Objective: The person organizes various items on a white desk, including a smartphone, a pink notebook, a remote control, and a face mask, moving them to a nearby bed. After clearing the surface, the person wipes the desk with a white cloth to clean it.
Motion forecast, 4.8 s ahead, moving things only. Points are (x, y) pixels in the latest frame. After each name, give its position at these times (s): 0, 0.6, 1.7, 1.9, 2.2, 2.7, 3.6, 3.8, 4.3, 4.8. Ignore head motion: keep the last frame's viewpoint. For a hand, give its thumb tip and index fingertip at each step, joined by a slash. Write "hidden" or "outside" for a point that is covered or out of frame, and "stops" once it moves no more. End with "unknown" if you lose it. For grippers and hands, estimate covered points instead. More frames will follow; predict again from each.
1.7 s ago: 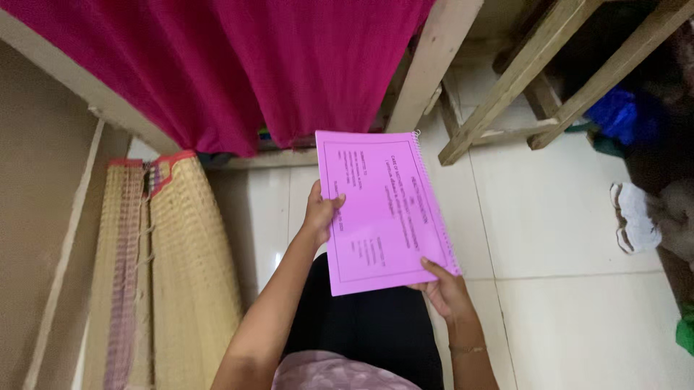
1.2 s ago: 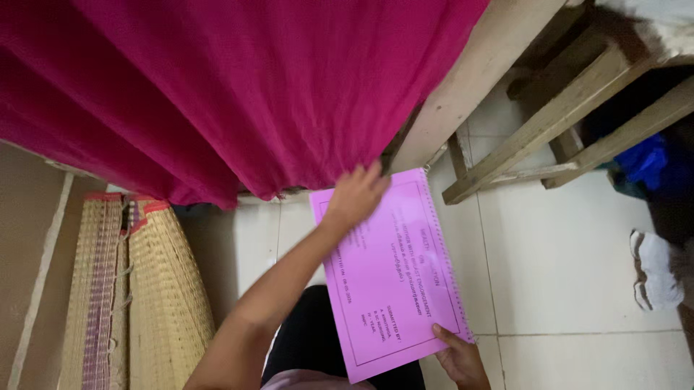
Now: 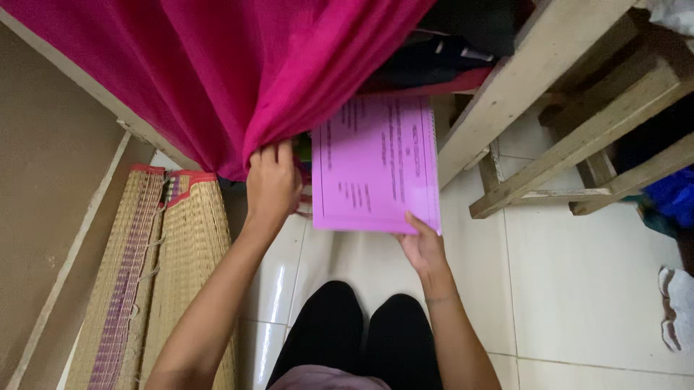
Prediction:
pink spiral notebook: (375, 160) (373, 135) (410, 126) (410, 126) (410, 126) (410, 126) hidden hidden hidden hidden
magenta curtain: (222, 70) (252, 56) (297, 81) (297, 81) (297, 81) (297, 81) hidden hidden hidden hidden
left hand: (289, 167)/(284, 132) (301, 169)/(303, 136) (434, 233)/(436, 222) (468, 275)/(473, 266) (545, 336)/(548, 327) outside outside outside unknown
right hand: (407, 213)/(403, 199) (395, 142)/(393, 137) (459, 238)/(463, 230) (494, 285)/(496, 277) (567, 381)/(572, 373) outside unknown

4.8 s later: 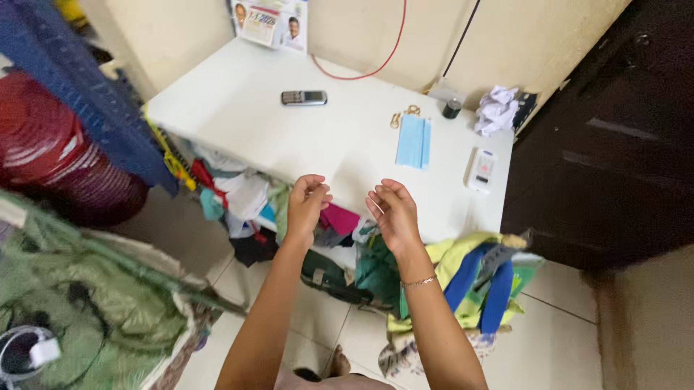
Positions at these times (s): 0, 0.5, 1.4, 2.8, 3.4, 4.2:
blue face mask: (413, 141) (413, 141) (432, 123) (408, 123) (388, 109) (380, 111)
white remote control: (481, 170) (481, 170) (481, 170) (411, 120) (390, 105) (381, 106)
small black cylindrical jar: (452, 108) (452, 108) (452, 108) (452, 108) (452, 108) (453, 73)
left hand: (324, 188)/(323, 180) (378, 90)/(380, 88) (424, 92)/(409, 86) (420, 81)/(420, 92) (396, 61)/(398, 73) (381, 62)/(386, 74)
right hand: (381, 190)/(384, 182) (427, 104)/(430, 101) (443, 101)/(440, 97) (415, 100)/(422, 83) (452, 97)/(453, 94) (442, 69)/(452, 63)

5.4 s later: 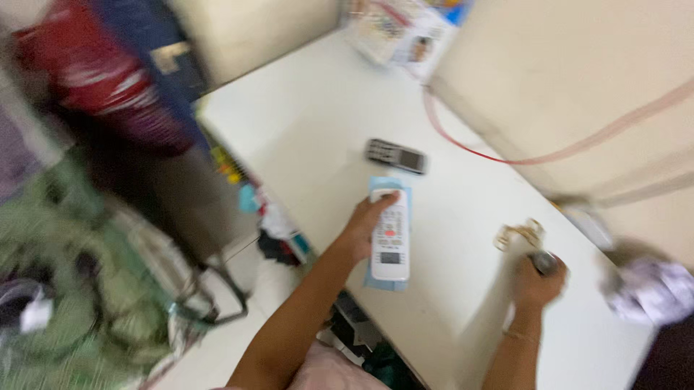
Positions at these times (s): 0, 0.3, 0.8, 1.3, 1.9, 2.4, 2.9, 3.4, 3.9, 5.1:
blue face mask: (388, 233) (329, 258) (232, 274) (11, 328) outside outside outside outside outside outside
white remote control: (390, 234) (327, 263) (220, 281) outside outside outside outside outside outside outside
small black cylindrical jar: (543, 263) (535, 261) (500, 222) stops
left hand: (397, 198)/(397, 205) (328, 221)/(327, 219) (225, 232)/(236, 228) outside/(10, 283) outside outside outside outside outside outside
right hand: (528, 257)/(554, 254) (510, 250)/(541, 247) (273, 230)/(268, 222) (11, 297)/(14, 289) outside outside outside outside outside/(5, 326) outside

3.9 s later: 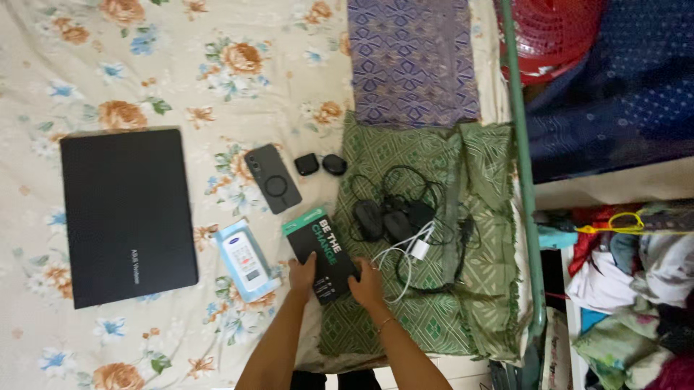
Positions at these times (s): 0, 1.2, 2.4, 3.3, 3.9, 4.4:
blue face mask: (245, 261) (253, 249) (241, 271) hidden hidden hidden
white remote control: (245, 261) (254, 249) (240, 269) hidden hidden hidden
black and green box: (322, 256) (108, 242) (102, 286) hidden hidden hidden
left hand: (314, 253)/(297, 259) (151, 265)/(132, 251) (353, 255)/(353, 246) outside outside outside
right hand: (350, 276)/(357, 259) (258, 266)/(259, 261) (364, 262)/(363, 250) outside outside outside

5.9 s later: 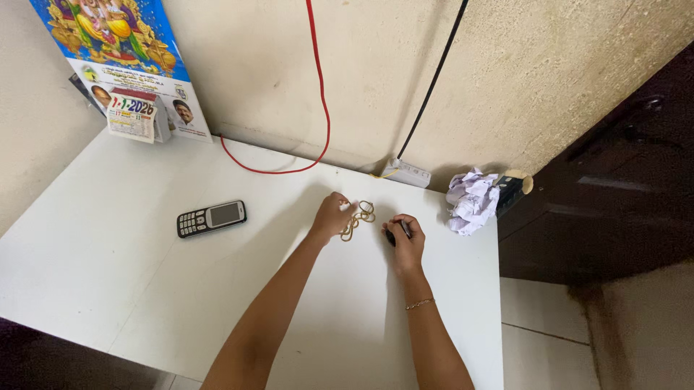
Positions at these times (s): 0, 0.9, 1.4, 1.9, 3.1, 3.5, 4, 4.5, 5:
small black cylindrical jar: (398, 231) (396, 231) (392, 230) (390, 232) outside outside outside outside outside
gold ring keychain: (358, 219) (361, 206) (336, 229) (289, 256) outside outside outside hidden hidden
left hand: (356, 203)/(348, 203) (364, 207)/(357, 208) (335, 208)/(330, 214) (292, 237)/(284, 249) outside outside outside outside outside
right hand: (391, 224)/(394, 221) (387, 226)/(391, 222) (382, 228)/(385, 222) (380, 230)/(384, 225) outside outside outside outside outside

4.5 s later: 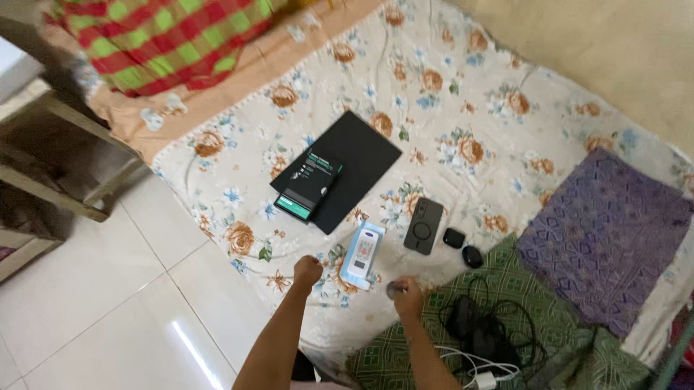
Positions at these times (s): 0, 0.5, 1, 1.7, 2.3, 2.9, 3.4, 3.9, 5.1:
small black cylindrical jar: (395, 289) (371, 272) (382, 257) (381, 250) (380, 242) stops
left hand: (320, 265)/(319, 260) (340, 254)/(343, 246) (346, 243)/(351, 233) (376, 253)/(380, 248) outside outside outside outside outside
right hand: (396, 289)/(398, 280) (364, 279)/(370, 272) (387, 264)/(392, 264) (404, 270)/(408, 268) outside outside outside outside outside

